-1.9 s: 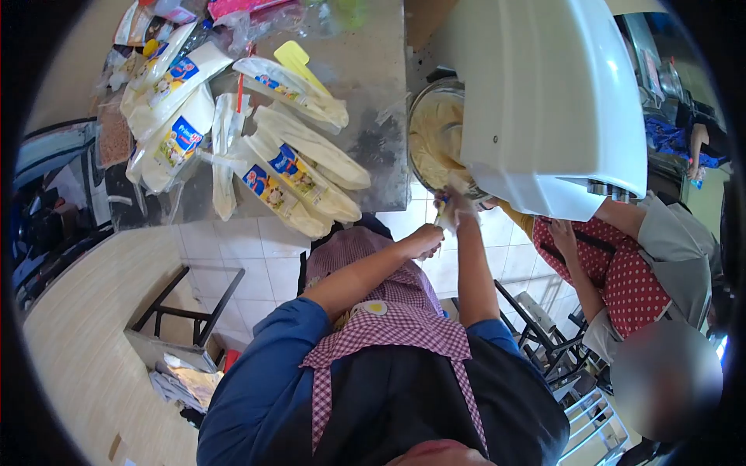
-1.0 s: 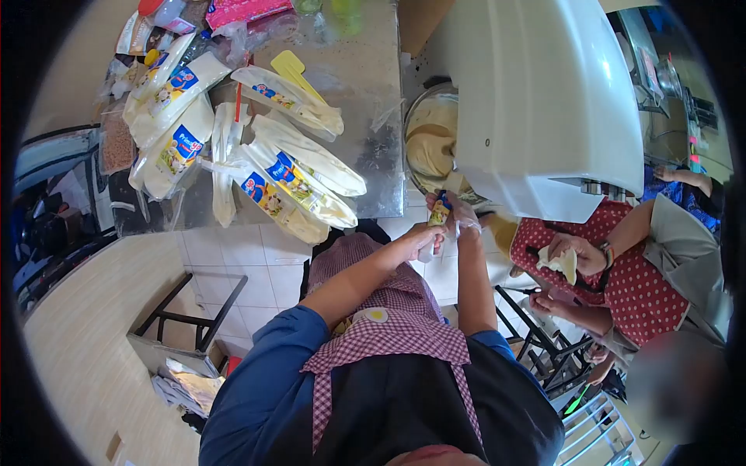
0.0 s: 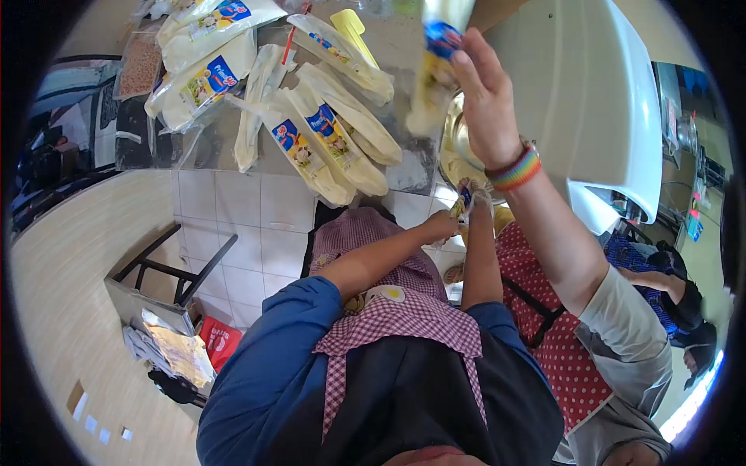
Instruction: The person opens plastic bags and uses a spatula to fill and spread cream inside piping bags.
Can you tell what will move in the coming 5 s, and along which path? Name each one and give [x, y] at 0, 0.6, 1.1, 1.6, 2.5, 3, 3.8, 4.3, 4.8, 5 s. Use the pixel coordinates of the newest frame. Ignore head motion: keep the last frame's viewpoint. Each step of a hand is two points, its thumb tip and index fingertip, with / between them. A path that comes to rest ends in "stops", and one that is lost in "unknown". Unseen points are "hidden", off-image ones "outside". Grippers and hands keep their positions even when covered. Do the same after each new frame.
squeezed cream pouch with blue label: [462, 203] [464, 207] [464, 210] [473, 216] [436, 15] hidden hidden hidden hidden hidden
stack of clear plastic bags: hidden hidden hidden hidden hidden [132, 296] [133, 291] [134, 291] [133, 280] [132, 276]
left hand: [460, 227]/[454, 232] [453, 225]/[449, 232] [459, 229]/[455, 232] [440, 238]/[435, 240] [259, 205]/[262, 202] [169, 251]/[171, 249] [149, 288]/[148, 289] [149, 291]/[150, 292] [149, 279]/[150, 279] [148, 270]/[149, 272]
right hand: [467, 65]/[467, 45] [475, 177]/[472, 181] [477, 186]/[472, 188] [467, 204]/[465, 212] [435, 28]/[441, 25] [342, 8]/[356, 3] [225, 55]/[239, 43] [211, 61]/[226, 49] [199, 72]/[214, 62] [191, 78]/[204, 70]

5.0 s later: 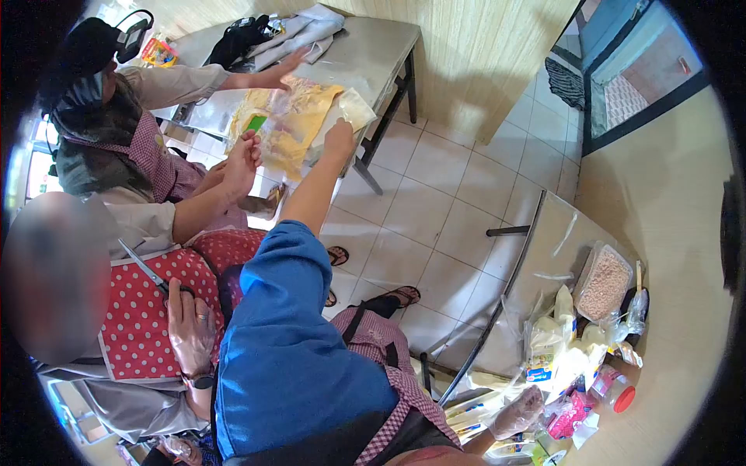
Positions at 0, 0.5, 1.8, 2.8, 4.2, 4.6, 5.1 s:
squeezed cream pouch with blue label: hidden hidden outside outside [370, 454] stops
stack of clear plastic bags: [351, 112] [381, 129] outside outside outside stops
left hand: [351, 136]/[348, 133] [383, 152]/[377, 151] outside outside [344, 463]/[344, 461] outside/[349, 462] [350, 465]/[350, 459]
right hand: [534, 392]/[533, 393] [462, 220]/[436, 205] outside outside outside/[375, 465] [388, 461]/[386, 458] [381, 457]/[382, 452]

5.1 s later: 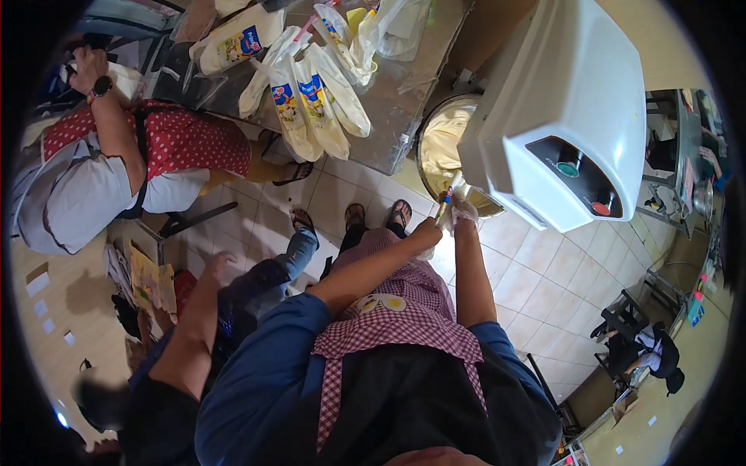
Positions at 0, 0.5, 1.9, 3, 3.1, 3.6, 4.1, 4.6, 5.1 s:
squeezed cream pouch with blue label: [446, 202] [446, 205] [447, 207] [448, 213] [449, 211] [449, 211] [468, 221] [424, 149] [411, 7]
left hand: [438, 230]/[434, 229] [437, 230]/[441, 229] [428, 235]/[424, 228] [446, 234]/[444, 234] [447, 235]/[444, 233] [443, 234]/[437, 233] [445, 239]/[440, 242] [340, 152]/[345, 144] [307, 148]/[310, 137]
right hand: [458, 190]/[451, 188] [452, 188]/[446, 186] [459, 182]/[454, 188] [461, 184]/[455, 186] [465, 184]/[457, 185] [469, 190]/[460, 184] [467, 212]/[462, 215] [420, 141]/[428, 144] outside/[426, 13]

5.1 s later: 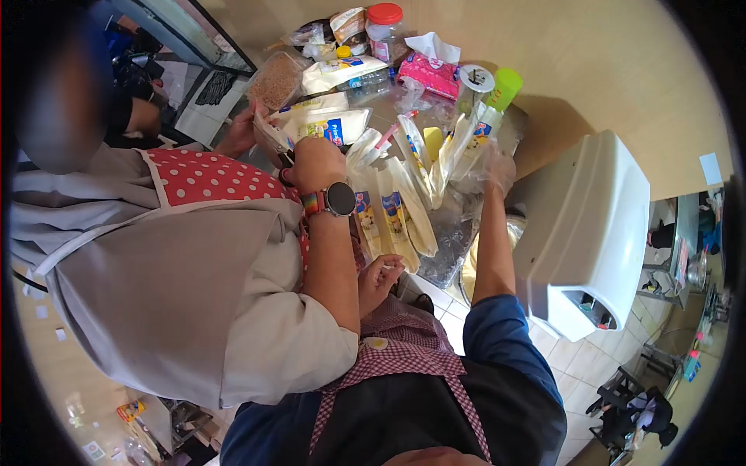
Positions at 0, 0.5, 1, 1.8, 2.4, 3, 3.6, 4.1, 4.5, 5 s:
yellow plastic spatula: [432, 142] [425, 121] [417, 98] [434, 282] [457, 276] [437, 293] [438, 272] [475, 283] [465, 281] [461, 287]
cream pouch with blue label: [395, 221] [395, 221] [395, 221] [417, 239] [437, 238] [431, 253] [424, 235] [438, 245] [434, 247] [440, 245]
left hand: [399, 271]/[400, 260] [411, 289]/[412, 277] [369, 255]/[354, 249] [402, 281]/[416, 274] [418, 324]/[416, 285] [426, 333]/[424, 292] [422, 313]/[427, 298] [430, 285]/[435, 276] [440, 297]/[446, 288] [439, 289]/[435, 275]
right hand: [489, 138]/[495, 151] [430, 126]/[439, 118] [417, 85]/[429, 84] [430, 260]/[421, 257] [457, 241]/[450, 250] [432, 254]/[420, 250] [431, 237]/[435, 228] [454, 303]/[461, 277] [461, 312]/[464, 285] [461, 306]/[456, 287]

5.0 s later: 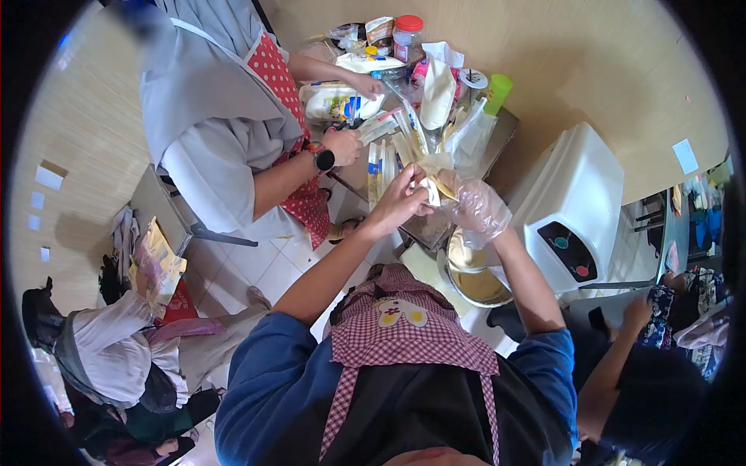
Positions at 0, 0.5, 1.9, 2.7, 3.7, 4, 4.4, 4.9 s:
yellow plastic spatula: [446, 189] [433, 189] [453, 179] [479, 179] [434, 198] [451, 216] [490, 236] [483, 245]
cream pouch with blue label: [431, 181] [421, 185] [419, 178] [445, 178] [409, 167] [439, 177] [468, 210] [466, 219]
long pale cream pouch: [403, 151] [403, 151] [403, 151] [403, 151] [403, 151] [403, 151] [403, 151] [412, 169]
left hand: [428, 193]/[425, 182] [417, 188]/[419, 175] [391, 216]/[382, 182] [399, 214]/[406, 188] [377, 165]/[379, 167] [394, 176]/[395, 176] [391, 189]/[377, 181] [418, 170]/[415, 153]
right hand: [446, 201]/[442, 180] [441, 199]/[432, 180] [425, 174]/[423, 173] [448, 177]/[454, 161] [418, 191]/[420, 196] [430, 211]/[434, 212] [468, 232]/[478, 227] [464, 238]/[474, 235]

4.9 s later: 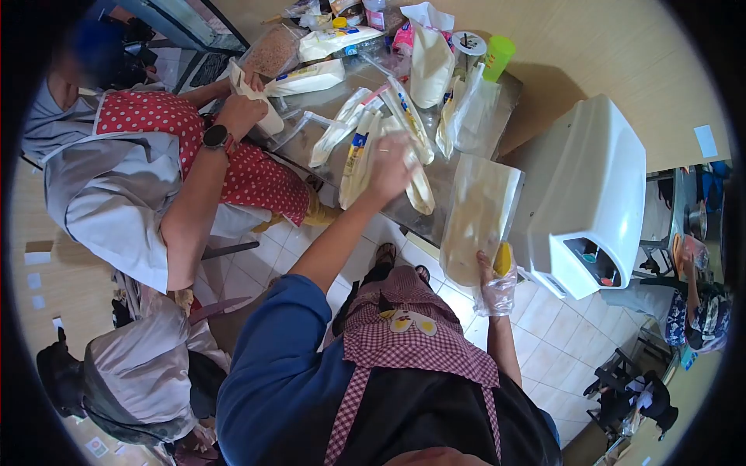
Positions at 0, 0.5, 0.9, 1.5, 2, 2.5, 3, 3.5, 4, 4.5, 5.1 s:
yellow plastic spatula: [502, 260] [481, 250] [464, 212] [443, 215] [437, 211] [411, 217] [417, 187] [409, 217] [441, 211] [425, 223] [438, 185]
cream pouch with blue label: [479, 219] [461, 220] [440, 196] [442, 191] [436, 188] [433, 183] stops
long pale cream pouch: [411, 172] [389, 165] [374, 165] stops
left hand: [417, 167]/[411, 148] [402, 191]/[413, 155] [411, 232]/[420, 211] [406, 215]/[413, 209] [410, 238]/[421, 230] [400, 232]/[407, 227] [401, 229]/[407, 226] [400, 230]/[400, 227] [402, 230]/[403, 228] [412, 240]/[421, 234] [416, 237]/[426, 232]
right hand: [480, 253]/[491, 246] [455, 249]/[466, 245] [455, 213]/[475, 207] [442, 225]/[447, 216] [438, 216]/[441, 201] [416, 225]/[418, 217] [420, 194]/[423, 191] [409, 223]/[416, 224] [441, 221]/[448, 224] [431, 232]/[436, 228] [444, 198]/[445, 195]

